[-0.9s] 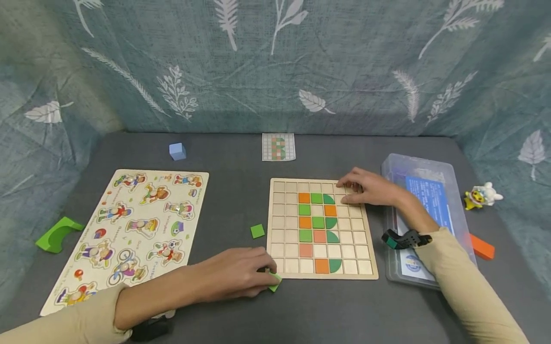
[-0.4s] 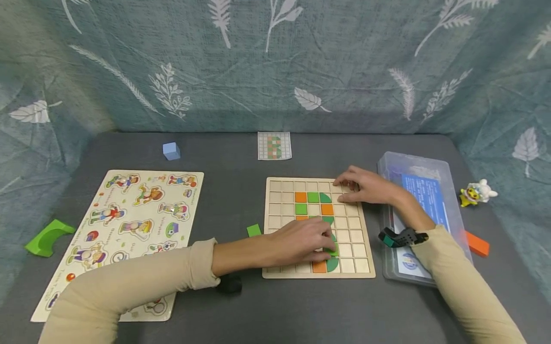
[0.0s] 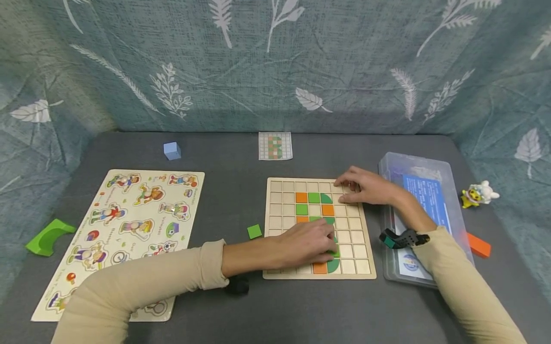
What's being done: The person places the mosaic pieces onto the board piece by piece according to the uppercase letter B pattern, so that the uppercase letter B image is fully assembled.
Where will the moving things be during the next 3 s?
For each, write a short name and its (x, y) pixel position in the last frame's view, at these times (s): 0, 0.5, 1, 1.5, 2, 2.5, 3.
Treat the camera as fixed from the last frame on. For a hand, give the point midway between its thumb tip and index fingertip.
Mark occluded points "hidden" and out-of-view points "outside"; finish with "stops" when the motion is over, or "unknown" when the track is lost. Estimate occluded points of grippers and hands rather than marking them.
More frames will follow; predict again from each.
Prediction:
green square mosaic tile: (254, 231) (254, 231) (254, 231) (254, 231) (256, 232) (264, 228) (303, 262)
left hand: (320, 255) (319, 254) (241, 217) (246, 228) (248, 232) (254, 230) (292, 261)

